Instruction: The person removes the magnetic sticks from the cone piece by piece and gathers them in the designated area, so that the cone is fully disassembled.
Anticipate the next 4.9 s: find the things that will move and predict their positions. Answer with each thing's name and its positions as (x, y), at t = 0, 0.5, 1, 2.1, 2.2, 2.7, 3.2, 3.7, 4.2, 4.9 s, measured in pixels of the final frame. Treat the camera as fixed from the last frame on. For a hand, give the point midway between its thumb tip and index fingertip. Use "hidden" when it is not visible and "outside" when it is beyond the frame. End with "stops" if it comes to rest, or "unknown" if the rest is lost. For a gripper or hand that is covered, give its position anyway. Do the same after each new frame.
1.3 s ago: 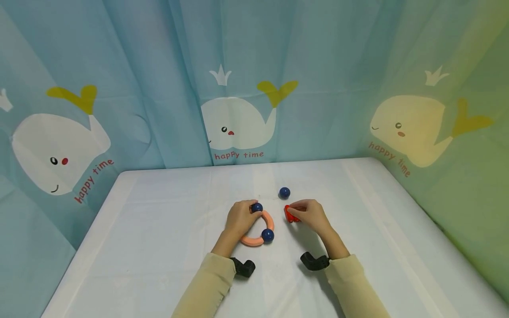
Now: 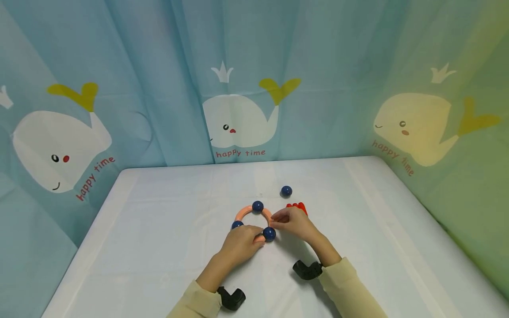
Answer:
blue magnetic ball: (269, 234) (269, 233) (269, 233) (270, 229) (270, 229) (270, 226) stops
curved peach magnetic stick: (257, 239) (257, 239) (257, 240) (259, 243) (259, 243) (260, 244) (257, 243) (253, 243) (254, 244) (269, 231)
left hand: (274, 240) (274, 240) (273, 241) (273, 243) (273, 243) (274, 243) (274, 238) (255, 230) stops
right hand: (281, 223) (278, 231) (278, 233) (279, 230) (279, 230) (279, 228) (278, 224) (268, 242) (268, 245) (282, 235)

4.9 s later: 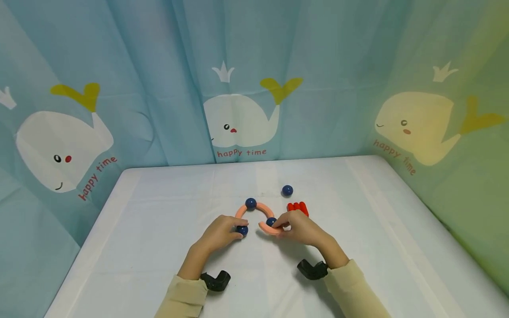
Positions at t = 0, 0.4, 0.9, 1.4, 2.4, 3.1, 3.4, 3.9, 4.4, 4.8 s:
blue magnetic ball: (251, 204) (251, 204) (251, 204) (251, 204) (251, 204) (249, 206) (249, 206) (246, 206) (236, 212) (238, 215)
blue magnetic ball: (271, 223) (271, 223) (271, 223) (271, 223) (271, 223) (274, 220) (275, 220) (273, 216) (265, 207) (265, 207)
blue magnetic ball: (242, 231) (242, 230) (242, 231) (242, 230) (242, 230) (247, 235) (248, 234) (250, 234) (258, 234) (261, 235)
curved peach magnetic stick: (270, 231) (285, 217) (300, 209) (314, 208) (311, 209) stops
curved peach magnetic stick: (240, 212) (240, 212) (240, 212) (240, 212) (240, 212) (241, 215) (242, 215) (240, 216) (246, 227) (251, 236)
curved peach magnetic stick: (265, 209) (265, 209) (265, 209) (265, 209) (265, 209) (265, 208) (264, 208) (261, 206) (251, 204) (250, 206)
left hand: (256, 230) (256, 231) (256, 231) (256, 231) (254, 231) (259, 235) (257, 232) (258, 231) (263, 235) (267, 237)
right hand: (283, 234) (301, 222) (316, 213) (326, 212) (323, 215) (318, 208) (307, 211) (291, 218) (272, 233) (265, 238)

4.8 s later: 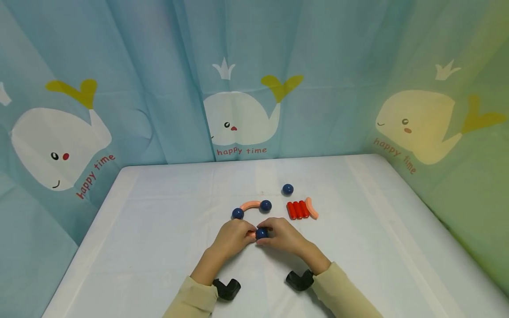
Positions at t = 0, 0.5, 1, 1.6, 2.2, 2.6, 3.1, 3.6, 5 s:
blue magnetic ball: (238, 214) (237, 216) (237, 216) (237, 216) (237, 216) (239, 217) (241, 221) (242, 222) (246, 222)
blue magnetic ball: (262, 234) (280, 218) (299, 198) (301, 190) (299, 188) stops
left hand: (267, 236) (266, 237) (266, 238) (266, 238) (266, 238) (268, 236) (273, 238) (259, 222) (259, 222)
right hand: (266, 237) (286, 219) (305, 197) (308, 190) (306, 188) (309, 193) (290, 211) (276, 224) (272, 240)

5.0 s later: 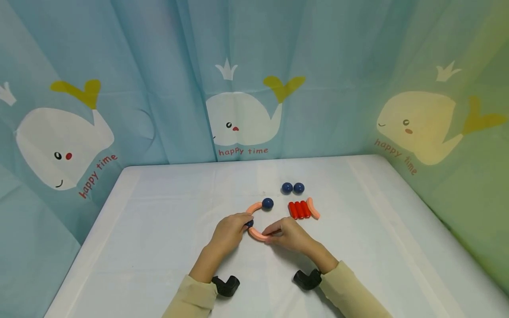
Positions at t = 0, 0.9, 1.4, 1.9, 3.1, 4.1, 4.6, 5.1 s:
curved peach magnetic stick: (258, 236) (277, 221) (290, 214) (304, 207) (322, 208) stops
right hand: (274, 239) (293, 226) (305, 218) (318, 210) (334, 209) (330, 210) (330, 206) (328, 204)

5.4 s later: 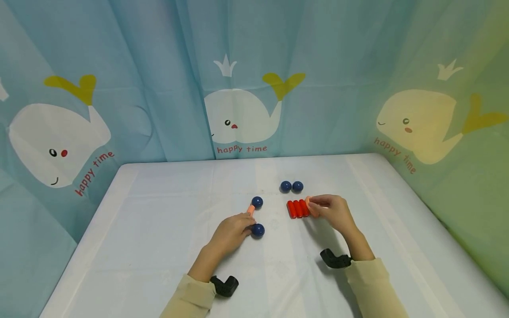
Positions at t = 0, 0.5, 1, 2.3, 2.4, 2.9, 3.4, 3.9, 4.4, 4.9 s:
blue magnetic ball: (258, 231) (263, 236) (268, 236) (284, 218) (287, 214) (301, 199) (310, 190) stops
blue magnetic ball: (257, 202) (255, 206) (249, 211) (249, 213) stops
curved peach magnetic stick: (251, 213) (251, 217) hidden (254, 232) (254, 232) (254, 231) (254, 231) (253, 231) (253, 231) (259, 237)
left hand: (263, 227) (267, 231) (271, 235) stops
right hand: (319, 203) (296, 215) (276, 234) (290, 220) (294, 215) (308, 199) (317, 189) (317, 185) (317, 185) (322, 186)

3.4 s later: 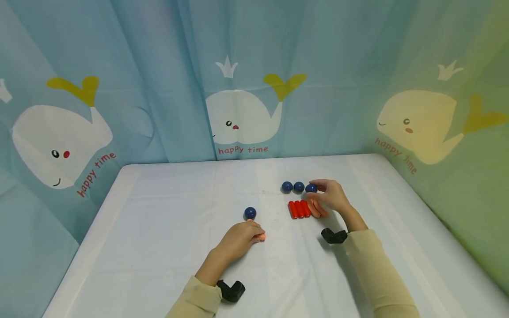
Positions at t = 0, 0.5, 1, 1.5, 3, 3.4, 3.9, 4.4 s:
blue magnetic ball: (251, 213) (251, 213) (251, 213) (248, 215) (247, 216) (249, 216) (253, 209) (265, 197)
curved peach magnetic stick: (255, 231) (255, 231) (255, 232) (261, 237) (254, 233) (256, 232) (272, 231) (287, 219)
left hand: (273, 237) (273, 237) (274, 237) (274, 238) (257, 213) (260, 214) (264, 206) (276, 194)
right hand: (318, 189) (318, 186) (318, 186) (323, 186) (267, 237) (270, 237) (287, 235) (302, 223)

